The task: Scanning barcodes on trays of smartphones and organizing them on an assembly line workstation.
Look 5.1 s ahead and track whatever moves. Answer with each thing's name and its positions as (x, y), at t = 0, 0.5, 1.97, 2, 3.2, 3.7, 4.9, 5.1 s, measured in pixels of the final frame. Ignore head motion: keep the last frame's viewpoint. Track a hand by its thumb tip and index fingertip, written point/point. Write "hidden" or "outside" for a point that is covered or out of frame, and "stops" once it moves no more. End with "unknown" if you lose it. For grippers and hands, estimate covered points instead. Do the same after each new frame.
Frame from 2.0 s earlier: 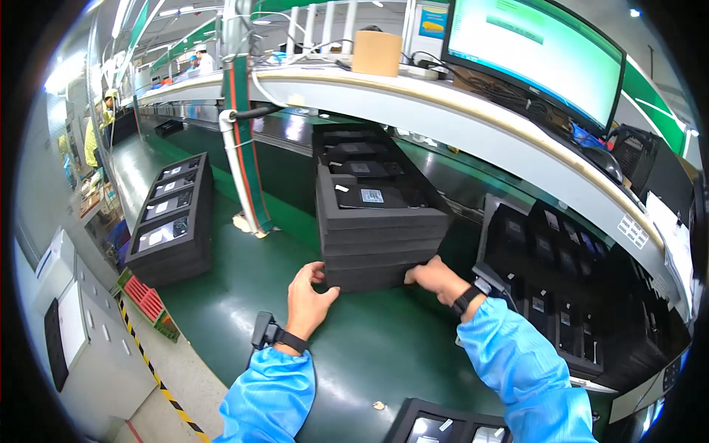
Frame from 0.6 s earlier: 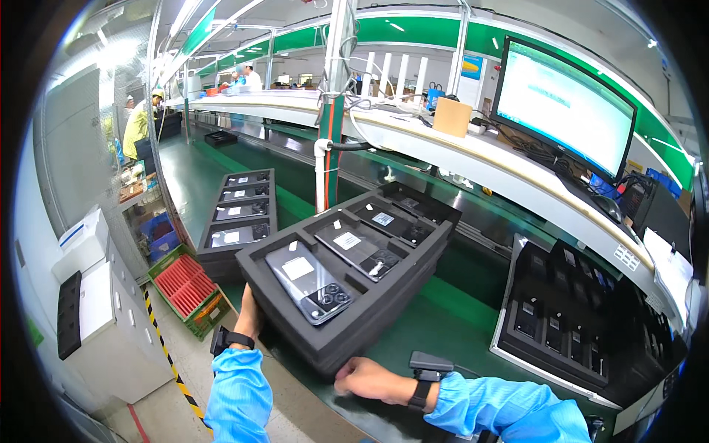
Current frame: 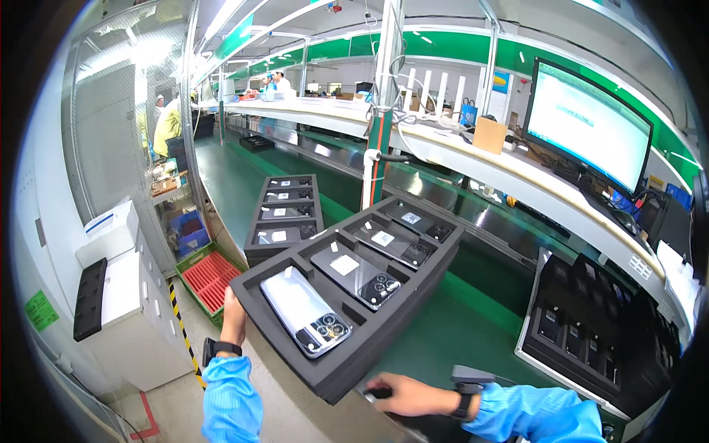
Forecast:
black foam tray of four phones: hidden hidden outside outside (472, 414) stops
black handheld barcode scanner: hidden hidden (605, 440) (605, 440) (605, 440) (600, 440) (590, 436) (588, 435)
dark smartphone: hidden hidden outside outside outside outside (541, 441) (539, 438)
left hand: (248, 286)/(251, 283) (251, 240)/(268, 248) (515, 427)/(524, 416) (523, 425)/(532, 415) (519, 367)/(517, 340) (565, 409)/(572, 401) (560, 421)/(564, 407) (565, 412)/(562, 401)
right hand: (376, 405)/(370, 389) (462, 399)/(457, 391) unknown

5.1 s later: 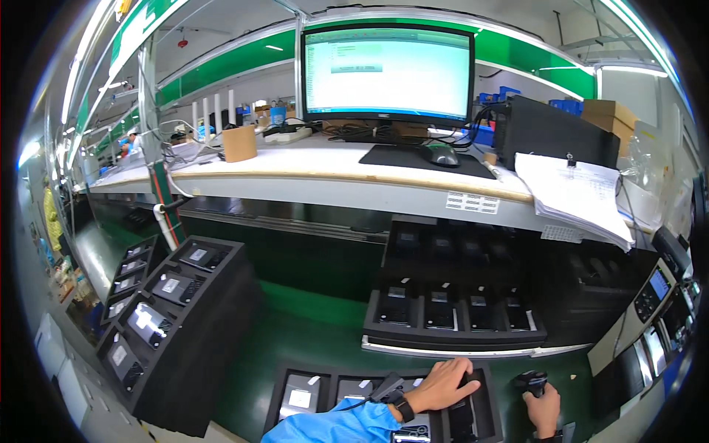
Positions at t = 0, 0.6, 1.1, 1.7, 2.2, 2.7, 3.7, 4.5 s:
white printed label: hidden hidden hidden hidden (662, 334) (658, 335) (491, 402) (485, 418)
left hand: (475, 384)/(468, 371) (472, 384)/(473, 358) (471, 386)/(476, 356) (460, 387)/(468, 363) (456, 382)/(466, 356) (454, 382)/(464, 357) (465, 385)/(461, 372) (451, 400)/(456, 376)
right hand: (529, 396)/(538, 391) (526, 397)/(535, 393) (525, 397)/(535, 396) (516, 396)/(527, 390) (557, 380)/(580, 360) (648, 327)/(641, 327) (496, 416)/(494, 431) (531, 405)/(547, 383)

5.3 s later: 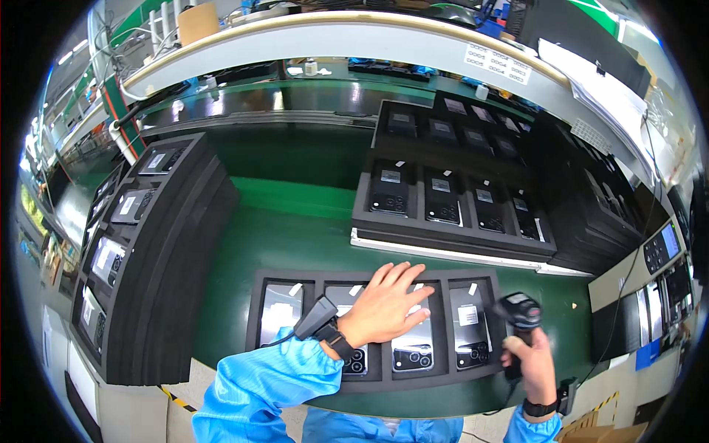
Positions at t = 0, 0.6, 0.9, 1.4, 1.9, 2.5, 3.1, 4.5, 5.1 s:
black handheld barcode scanner: (520, 323) (538, 307) (535, 314) (540, 315) (540, 315) (540, 315) (540, 315) (540, 315) (539, 306)
dark smartphone: (412, 334) (412, 334) (405, 335) (424, 314) (423, 320) (423, 327) (419, 341) (407, 337) (429, 323)
left hand: (424, 312)/(429, 287) (425, 310)/(425, 285) (424, 302)/(415, 285) (421, 299)/(417, 278) (428, 295)/(424, 277) (429, 302)/(424, 281) (431, 308)/(429, 285) (422, 305)/(420, 286) (395, 294)/(395, 264)
right hand: (505, 341)/(508, 329) (529, 315)/(530, 315) (527, 322)/(535, 314) (319, 355)/(314, 299) (341, 363)/(332, 321) (338, 359)/(338, 305) (504, 324)/(522, 294) (423, 373)/(438, 381) (529, 326)/(539, 312)

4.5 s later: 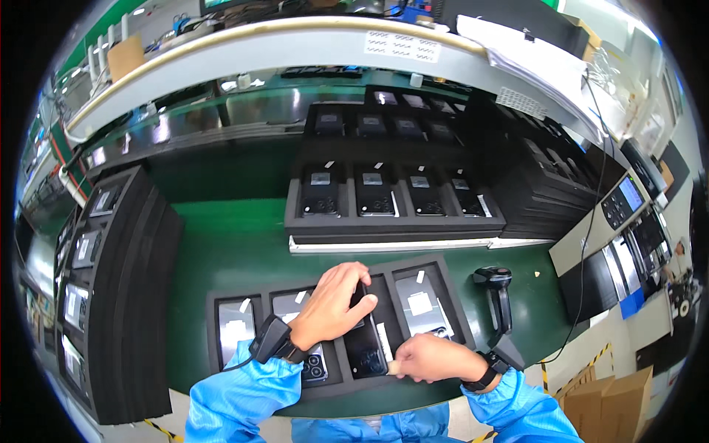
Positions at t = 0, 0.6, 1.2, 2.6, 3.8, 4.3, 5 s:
black handheld barcode scanner: (496, 291) (498, 282) (338, 352) (504, 283) stops
dark smartphone: (363, 336) (402, 315) stops
dark smartphone: (299, 332) (299, 332) (299, 332) (299, 332) (334, 332) stops
left hand: (372, 301)/(366, 283) (342, 295)/(337, 265) (315, 290)/(307, 274) (354, 294)/(339, 264) (349, 286)/(350, 256) (354, 282)/(354, 252) (340, 281)/(350, 248)
right hand: (389, 368)/(407, 374) (493, 303)/(501, 287) (344, 371)/(338, 361) (496, 295)/(500, 294) (531, 280)/(549, 264) unknown

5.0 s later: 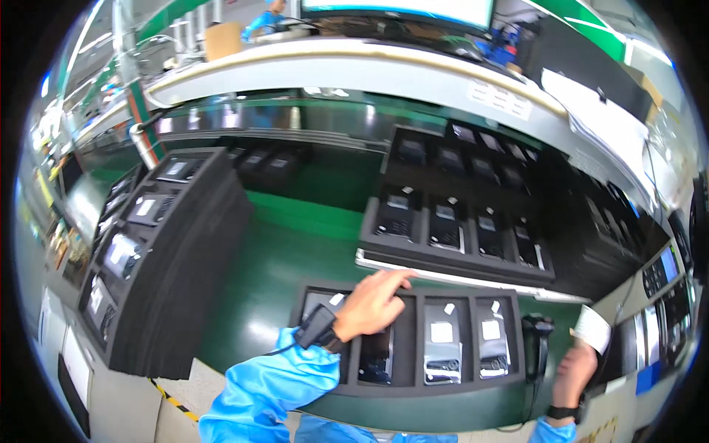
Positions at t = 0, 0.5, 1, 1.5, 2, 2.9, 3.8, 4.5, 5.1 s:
black foam tray of four phones: (412, 338) (412, 338) (412, 338) (412, 338) (412, 338) (412, 338) (411, 345) (436, 348) (436, 348)
black foam tray of four phones: (260, 161) (260, 161) (260, 161) (260, 161) (276, 161) (274, 231) (285, 269) stops
black handheld barcode scanner: (537, 338) (537, 338) (537, 322) (344, 356) (556, 334) (554, 343) (560, 345) stops
white printed label: (592, 329) (404, 364) stops
left hand: (392, 302)/(409, 273) (404, 311)/(408, 278) (332, 238)/(327, 225) (316, 211)/(304, 189) (339, 201)/(330, 188) (196, 265)/(204, 258) (294, 357)/(290, 326) (347, 316)/(352, 290) (340, 301)/(353, 278)
right hand: (583, 344)/(577, 349) (455, 355)/(465, 355) (524, 339)/(525, 327) (340, 382)/(344, 386) (540, 352)/(544, 346) (546, 354)/(548, 351) (511, 351)/(522, 331) (568, 341)/(577, 331) (647, 296)/(641, 295)

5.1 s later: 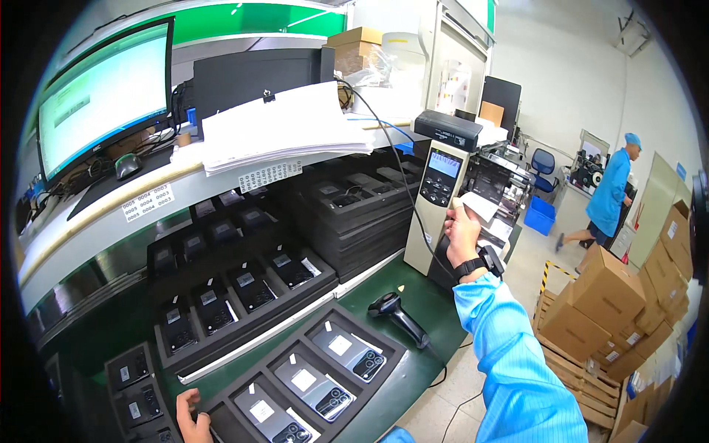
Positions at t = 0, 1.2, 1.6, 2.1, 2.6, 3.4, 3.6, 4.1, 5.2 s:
black foam tray of four phones: (290, 393) (290, 393) (301, 402) (299, 399) (288, 402) (233, 297) (235, 292) (238, 284) (238, 284)
black foam tray of four phones: (142, 404) (142, 404) (142, 404) (142, 404) (142, 404) (142, 404) (142, 404) (156, 421) outside
dark smartphone: (349, 350) (349, 350) (349, 350) (349, 350) (356, 346) (292, 261) (294, 258) stops
dark smartphone: (314, 387) (314, 387) (314, 387) (314, 387) (312, 388) (251, 282) (254, 278) (260, 274) (260, 274)
dark smartphone: (271, 418) (271, 418) (271, 418) (271, 418) (263, 422) (208, 301) (211, 297) (219, 295) (219, 295)
dark smartphone: hidden outside outside outside outside (170, 320) (173, 317) (181, 314) (181, 314)
white printed label: (280, 429) (280, 429) (280, 429) (280, 429) (293, 427) (229, 308) (232, 304) (241, 297) hidden
white printed label: (480, 206) outside outside outside outside (187, 329) (191, 325) (198, 319) hidden
left hand: (204, 415)/(197, 393) (219, 412)/(204, 384) (237, 413)/(214, 389) outside outside (182, 364)/(163, 356) (188, 358)/(161, 346) (158, 391)/(127, 371) outside
right hand: (457, 200)/(452, 203) outside (370, 362)/(372, 344) (390, 358)/(398, 325) (392, 337)/(386, 320) (318, 279)/(332, 259) (317, 282)/(334, 260) (327, 280)/(348, 261) (315, 359)/(311, 356)

